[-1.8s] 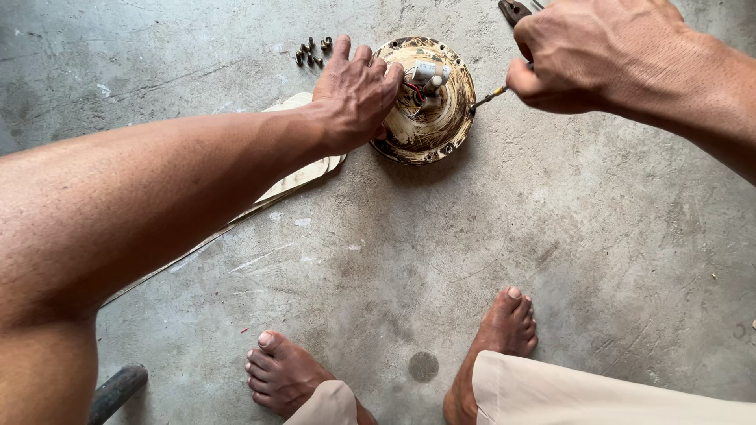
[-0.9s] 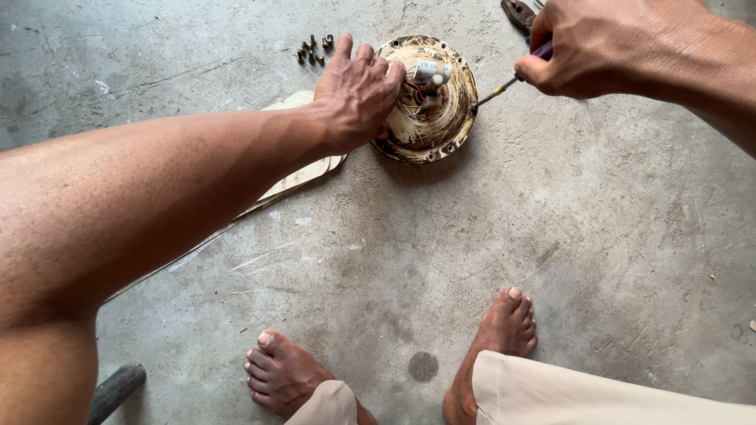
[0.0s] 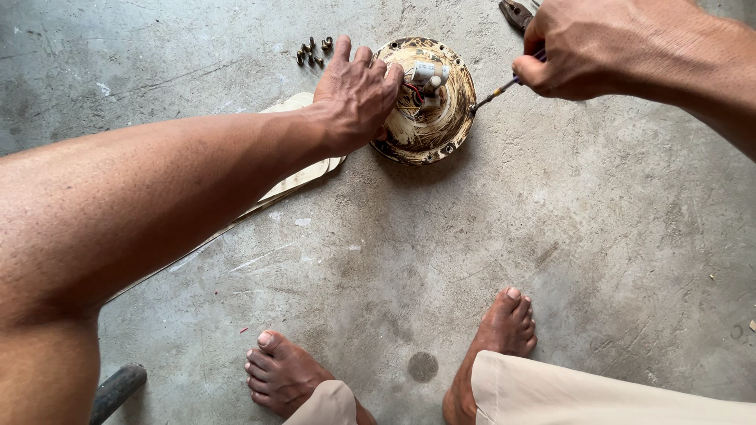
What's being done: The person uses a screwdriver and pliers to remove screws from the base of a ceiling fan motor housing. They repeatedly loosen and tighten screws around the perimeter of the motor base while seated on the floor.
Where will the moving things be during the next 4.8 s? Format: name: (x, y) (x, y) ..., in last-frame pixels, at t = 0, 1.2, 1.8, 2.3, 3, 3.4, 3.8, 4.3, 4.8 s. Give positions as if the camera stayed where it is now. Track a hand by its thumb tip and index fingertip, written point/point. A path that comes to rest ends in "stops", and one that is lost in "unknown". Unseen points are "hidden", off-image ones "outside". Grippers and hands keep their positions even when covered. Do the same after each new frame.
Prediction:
purple-handled screwdriver: (517, 79) (521, 75) (521, 80) (521, 82) (527, 72) (521, 82) (524, 75) (530, 70) (528, 43)
left hand: (376, 110)/(393, 62) (379, 111)/(397, 62) (380, 107)/(397, 61) (381, 112)/(398, 60) (378, 113)/(396, 62) (376, 103)/(394, 60) (379, 117)/(395, 59) (380, 128)/(394, 57) (433, 106)/(416, 7)
right hand: (532, 58)/(576, 75) (546, 69)/(541, 56) (551, 68)/(567, 67) (553, 66)/(576, 63) (565, 63)/(574, 70) (558, 71)/(595, 82) (555, 58)/(573, 65) (561, 53)/(558, 55) (565, 44)/(554, 36)

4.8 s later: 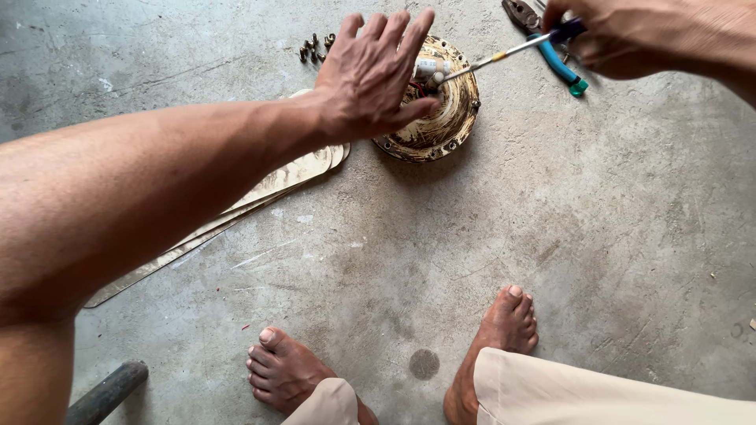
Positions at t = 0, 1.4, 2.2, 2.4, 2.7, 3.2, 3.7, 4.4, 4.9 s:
purple-handled screwdriver: (537, 41) (477, 57) (475, 54) (484, 54) (491, 39) (479, 42) (503, 47) (504, 51) (466, 49)
small dark screw: (476, 104) (470, 91) (471, 91) (478, 89) (478, 70) (455, 64) (472, 54) hidden hidden
left hand: (441, 100)/outside (400, 116)/(382, 101) (400, 122)/(386, 103) (401, 125)/(390, 106) (417, 115)/(409, 95) (464, 68)/(451, 43) (478, 56)/(461, 30) (289, 11)/(287, 37) (271, 26)/(274, 39)
right hand: (575, 43)/(564, 35) (469, 88)/(492, 99) (472, 85)/(489, 96) (485, 79)/(499, 89) (494, 55)/(490, 69) (467, 59)/(468, 75) (477, 59)/(483, 66) (502, 73)/(491, 74) (460, 80)/(456, 84)

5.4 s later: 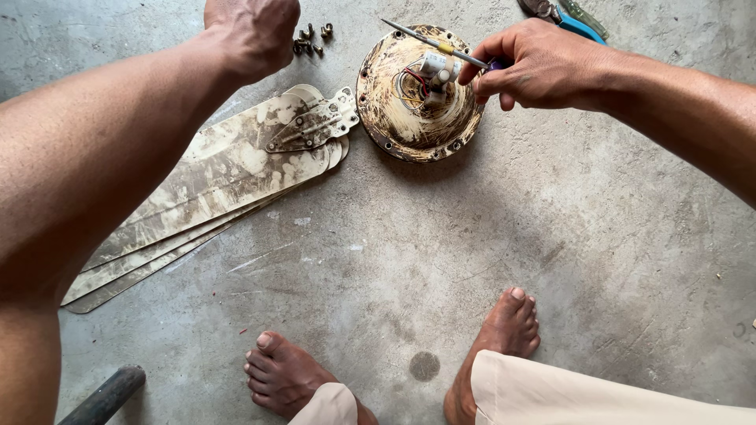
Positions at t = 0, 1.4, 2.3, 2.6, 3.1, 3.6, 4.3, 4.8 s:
round cream fan motor housing: (421, 93) (421, 93) (432, 72) (480, 41) (486, 50) (504, 47) (483, 49) (498, 42)
purple-handled screwdriver: (475, 61) (560, 160) (590, 92) stops
blue-handled pliers: (560, 20) (560, 20) (560, 20) (560, 20) (560, 20) (560, 20) (569, 16) (578, 37)
left hand: (258, 26)/(265, 38) (423, 105)/(409, 11) outside/(342, 6) outside outside (528, 65)/(470, 12) (441, 17)/(431, 47) (458, 10)/(451, 29)
right hand: (474, 85)/(465, 85) (534, 182)/(553, 167) (479, 94)/(474, 76) (525, 68)/(546, 29) (508, 99)/(548, 50) (521, 82)/(558, 39) (571, 79)/(603, 20) (562, 92)/(607, 77)

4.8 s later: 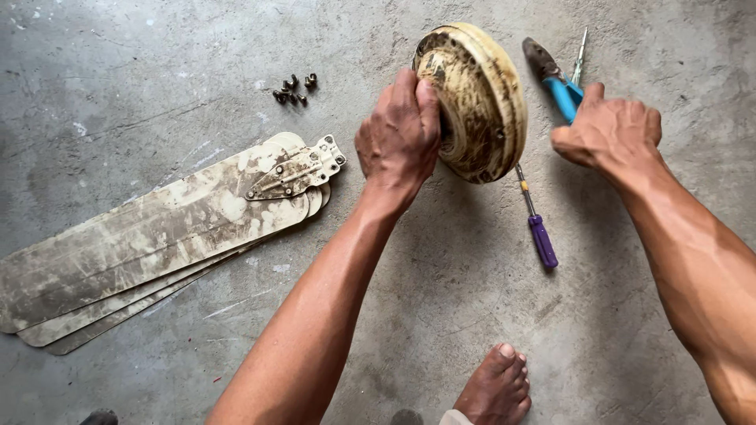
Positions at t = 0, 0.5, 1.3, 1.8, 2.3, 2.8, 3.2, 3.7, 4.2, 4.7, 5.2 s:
round cream fan motor housing: (469, 103) (472, 119) (483, 105) (474, 111) (472, 123) (475, 126) (474, 125) (470, 121) (473, 120) (475, 120) (480, 121)
blue-handled pliers: (560, 87) (644, 165) (613, 168) (623, 169) (631, 162) (578, 154) (566, 170) (591, 184) (637, 192) (569, 207) (570, 206)
left hand: (421, 81)/(419, 93) (430, 87)/(422, 97) (459, 86)/(442, 101) (441, 84)/(409, 112) (439, 108)/(426, 122) (447, 106)/(431, 118) (444, 109)/(429, 120) (441, 108)/(426, 118) (444, 107)/(428, 117) (449, 107)/(432, 120) (443, 105)/(427, 126)
right hand: (552, 134)/(598, 119) (581, 237)/(580, 201) (574, 226)/(597, 202) (583, 224)/(622, 192) (575, 228)/(596, 196) (550, 238)/(550, 201) (537, 243)/(531, 213) (568, 238)/(567, 197) (572, 224)/(573, 189) (538, 242)/(535, 212) (524, 256)/(531, 234)

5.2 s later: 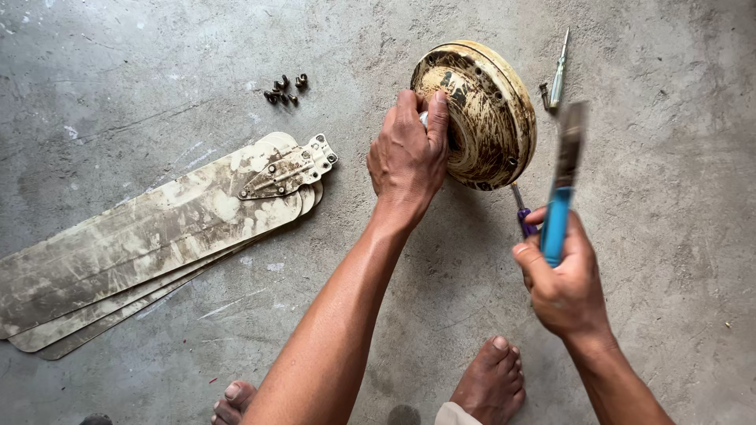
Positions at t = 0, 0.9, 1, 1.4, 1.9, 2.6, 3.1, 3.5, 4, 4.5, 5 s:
round cream fan motor housing: (474, 114) (465, 114) (466, 112) (465, 113) (467, 113) (468, 113) (460, 114) (466, 124) (451, 111) (447, 105) (441, 53)
purple-handled screwdriver: (521, 207) (521, 207) (521, 207) (521, 207) (521, 207) (521, 207) (529, 217) (551, 249) (513, 208) (498, 126) (499, 128)
blue-handled pliers: (562, 195) (550, 190) (539, 225) (544, 214) (558, 186) (567, 165) stops
left hand: (438, 101)/(423, 122) (431, 102)/(419, 124) (430, 105)/(418, 120) (430, 106)/(420, 124) (433, 102)/(421, 125) (436, 101)/(420, 124) (442, 109)/(417, 126) (465, 128)/(421, 137) (462, 133)/(412, 133) (466, 140)/(418, 137) (440, 145)/(447, 80)
right hand: (520, 246)/(526, 225) (548, 237)/(574, 212) (538, 246)/(562, 220) (546, 234)/(569, 204) (543, 222)/(578, 211) (528, 187)/(552, 162) (523, 227)/(534, 212) (549, 248)/(564, 211) (570, 186)/(570, 154) (533, 137)/(533, 106) (516, 137)/(519, 117)

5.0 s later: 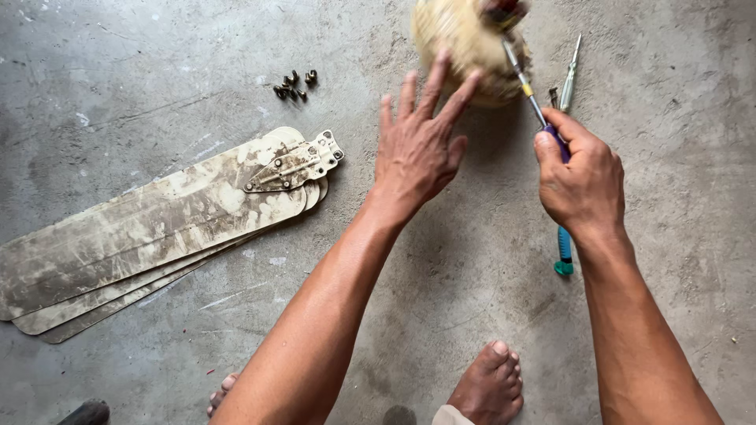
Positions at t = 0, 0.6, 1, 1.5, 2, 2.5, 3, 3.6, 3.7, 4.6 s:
round cream fan motor housing: (470, 45) (481, 50) (481, 50) (481, 52) (465, 80) (410, 146) (401, 146) (458, 146) (471, 141) (423, 114)
purple-handled screwdriver: (540, 116) (558, 153) (575, 126) (593, 46) (555, 74) (510, 137) (596, 133) (612, 135) (675, 112) (576, 80)
left hand: (462, 140)/(474, 74) (463, 123)/(430, 50) (460, 77)/(422, 33) (490, 24)/(484, 25) (472, 76)/(494, 46) (420, 146)/(432, 108) (423, 153)/(363, 85) (453, 136)/(397, 93) (458, 131)/(411, 96) (417, 153)/(403, 89)
right hand: (542, 134)/(546, 114) (542, 174)/(543, 161) (555, 175)/(560, 163) (573, 111)/(567, 100) (521, 120)/(513, 115) (480, 173)/(477, 155) (591, 114)/(566, 123) (538, 125)/(526, 126) (550, 116)/(539, 117) (555, 17)/(531, 61)

